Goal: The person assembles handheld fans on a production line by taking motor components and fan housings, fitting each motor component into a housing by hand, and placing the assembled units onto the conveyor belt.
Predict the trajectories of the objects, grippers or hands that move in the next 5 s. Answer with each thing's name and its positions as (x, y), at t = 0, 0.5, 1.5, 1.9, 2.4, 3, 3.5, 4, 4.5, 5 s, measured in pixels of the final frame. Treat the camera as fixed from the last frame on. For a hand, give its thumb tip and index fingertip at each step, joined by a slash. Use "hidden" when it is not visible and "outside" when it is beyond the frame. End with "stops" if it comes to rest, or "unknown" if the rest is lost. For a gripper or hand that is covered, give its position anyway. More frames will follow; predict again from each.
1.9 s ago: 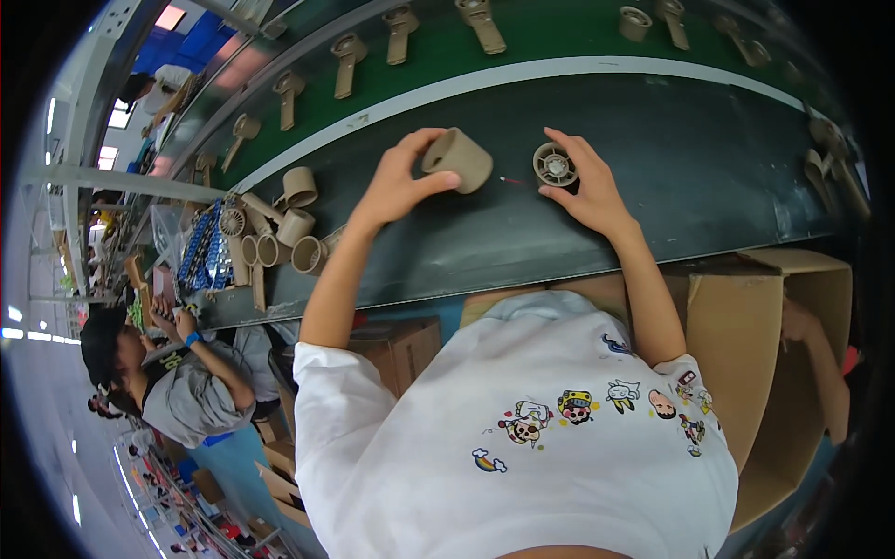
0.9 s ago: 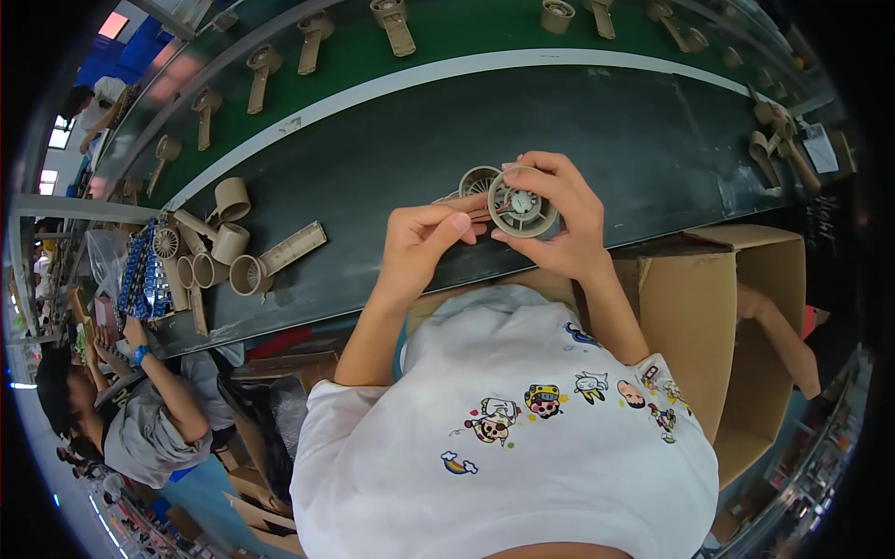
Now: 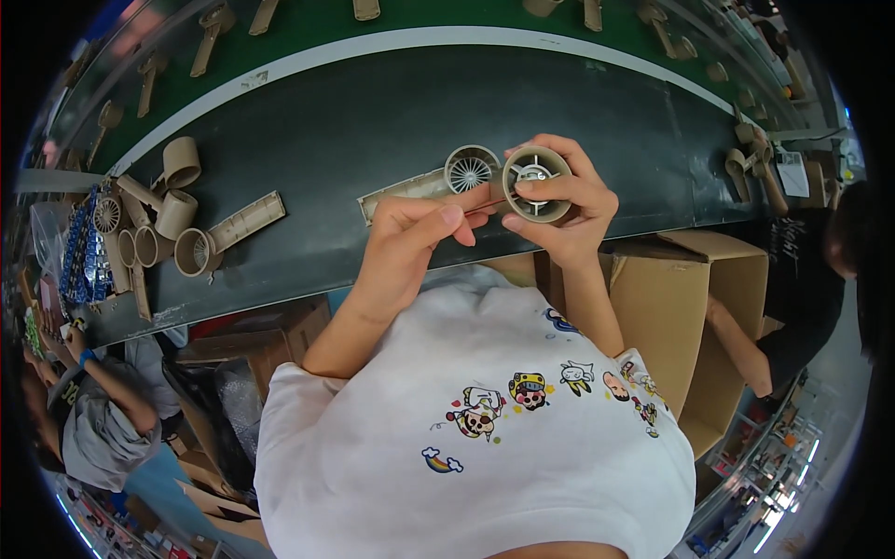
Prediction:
beige fan housing with handle: (447, 180) (447, 180) (440, 179) (439, 185) (441, 197) (441, 200) (430, 191) (328, 10) outside outside
round beige motor component: (537, 183) (543, 201) (484, 168) (455, 178) (457, 178) (472, 178) (459, 181) outside outside outside
round beige motor component: (541, 4) (541, 4) (541, 4) (541, 4) (541, 4) (541, 4) (541, 4) (541, 4) outside (453, 103)
left hand: (455, 210)/(476, 238) (456, 227)/(472, 260) (435, 205)/(428, 168) (450, 197)/(447, 174) (440, 193)/(439, 188) (442, 184)/(435, 182) (401, 187)/(396, 184) (326, 35)/(309, 41) outside (468, 125)/(441, 94)
right hand: (502, 220)/(518, 187) (506, 232)/(528, 206) (493, 180)/(494, 163) (478, 192)/(473, 174) (480, 204)/(484, 183) (487, 197)/(490, 175) (482, 187)/(478, 179) (486, 184)/(479, 156) (481, 180)/(476, 156) (462, 180)/(494, 116)

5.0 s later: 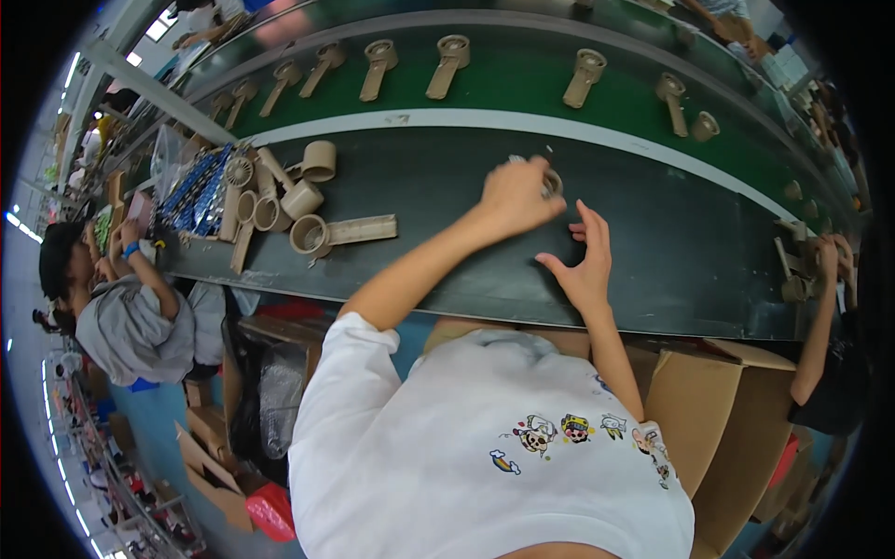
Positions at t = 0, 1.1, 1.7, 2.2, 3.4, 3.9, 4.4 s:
beige fan housing with handle: (331, 233) (500, 214) (477, 209) (484, 208) (484, 208) (487, 207) (498, 212)
round beige motor component: (547, 183) (582, 244) (576, 261) (542, 284) (550, 305) (544, 214) (518, 202)
left hand: (559, 207)/(542, 176) (472, 271)/(500, 266) (432, 228)/(435, 212) (498, 285)/(489, 302) (496, 295)/(492, 320) (476, 227)/(464, 192) (491, 225)/(494, 204)
right hand: (544, 252)/(580, 203) (560, 252)/(582, 223) (550, 273)/(584, 221) (528, 306)/(530, 261) (535, 320)/(543, 294) (538, 234)/(540, 217) (530, 221)/(521, 207)

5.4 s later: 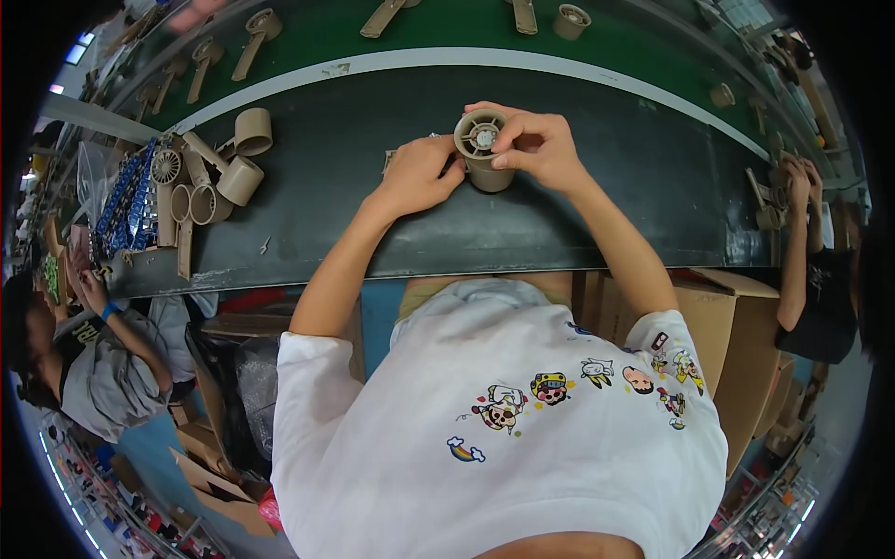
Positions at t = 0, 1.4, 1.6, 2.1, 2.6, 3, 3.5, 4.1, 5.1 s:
beige fan housing with handle: (475, 169) (423, 70) outside outside stops
round beige motor component: (481, 136) (436, 55) outside outside stops
beige fan housing with handle: (252, 133) (252, 133) (252, 133) (252, 132) (253, 131) (233, 82) (477, 150) (514, 185) (529, 186)
round beige motor component: (571, 21) (571, 21) (571, 21) (571, 21) outside (580, 27) (713, 201) (749, 213) (620, 228)
left hand: (461, 164)/(460, 157) (389, 91)/(379, 92) (387, 16)/(355, 6) (249, 116)/(260, 74) (244, 142)/(267, 102) (220, 55)/(238, 39) (470, 107)/(516, 127) (511, 221)/(525, 149) (502, 228)/(508, 260)
right hand: (493, 165)/(496, 152) (516, 160)/(511, 136) (505, 164)/(502, 140) (536, 93)/(543, 79) (480, 19)/outside (505, 55)/(515, 25) (577, 183)/(590, 150) (577, 197)/(617, 158) (535, 263)/(555, 239)

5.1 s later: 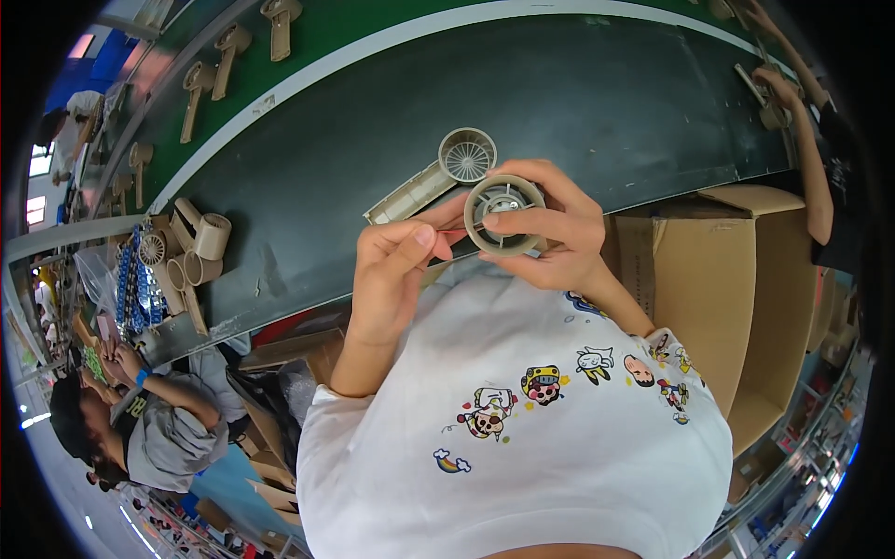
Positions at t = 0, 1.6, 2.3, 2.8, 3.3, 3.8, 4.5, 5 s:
beige fan housing with handle: (446, 170) (440, 172) (445, 184) (437, 189) (425, 190) (418, 195) (418, 200) (394, 140)
round beige motor component: (505, 215) (409, 183) (415, 184) (427, 176) (434, 183) (429, 186) (429, 187) (401, 115)
left hand: (426, 228)/(449, 255) (438, 196)/(427, 175) (441, 184)/(436, 184) (436, 182)/(429, 181) (418, 181)/(413, 177) (403, 198)/(401, 193) (404, 216)/(409, 209) (378, 179)/(375, 180)
right hand: (486, 247)/(491, 220) (489, 177)/(475, 159) (485, 180)/(469, 161) (482, 176)/(469, 157) (484, 187)/(469, 168) (476, 184)/(473, 175) (469, 190)/(477, 183) (462, 168)/(448, 140)

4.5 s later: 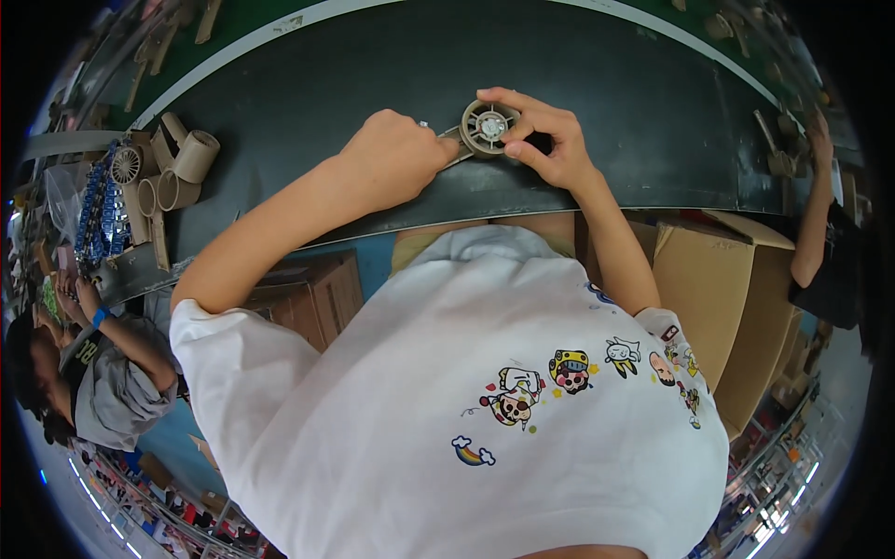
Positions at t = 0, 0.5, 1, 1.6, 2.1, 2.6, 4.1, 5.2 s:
beige fan housing with handle: (467, 138) (440, 102) outside (183, 21) stops
round beige motor component: (491, 126) (499, 44) outside outside stops
beige fan housing with handle: (193, 155) (193, 155) (193, 155) (198, 149) (356, 61) (462, 74) (488, 66) (469, 70)
round beige motor component: outside outside outside outside (621, 25) (673, 107) (725, 186) (575, 46)
left hand: (424, 162)/(431, 156) (404, 118)/(401, 118) outside (210, 183)/(203, 124) (367, 89)/(376, 33) (436, 64)/(442, 61) (500, 174)/(505, 217) (439, 99)/(423, 71)
right hand: (505, 148)/(512, 144) (498, 126)/(493, 94) (507, 111)/(506, 83) outside (543, 57)/(555, 13) (582, 118)/(608, 79) (554, 221)/(580, 183) (523, 87)/(535, 66)

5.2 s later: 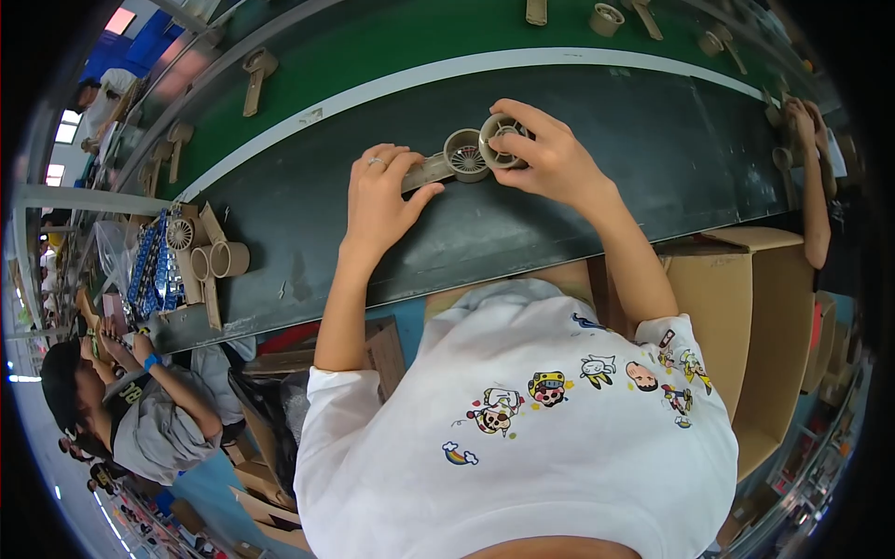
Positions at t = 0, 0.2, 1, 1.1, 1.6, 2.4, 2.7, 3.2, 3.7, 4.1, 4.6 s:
beige fan housing with handle: (450, 162) (447, 161) (450, 173) (451, 172) (449, 178) (424, 162) (304, 97) (275, 58) (246, 84) stops
round beige motor component: (505, 141) (486, 141) (458, 142) (450, 139) (463, 150) (443, 146) (306, 82) (271, 43) (245, 67) stops
beige fan housing with handle: (228, 257) (228, 257) (228, 257) (228, 257) (228, 257) (228, 257) (228, 257) (228, 257) (208, 222) (223, 226) (402, 149)
left hand: (436, 184)/(420, 161) (441, 185)/(429, 160) (445, 168)/(442, 167) (447, 167)/(443, 163) (440, 168)/(435, 168) (407, 166)/(403, 166) (307, 102)/(306, 107) (287, 73)/(277, 74) (241, 220)/(218, 225) (259, 230)/(240, 227) (440, 184)/(417, 171)
right hand: (501, 164)/(505, 146) (488, 161)/(485, 147) (482, 167)/(469, 149) (470, 166)/(461, 147) (484, 175)/(470, 156) (495, 168)/(477, 146) (506, 159)/(489, 137) (508, 161)/(501, 138) (539, 136)/(534, 127) (536, 129)/(532, 121) (501, 147)/(504, 137)

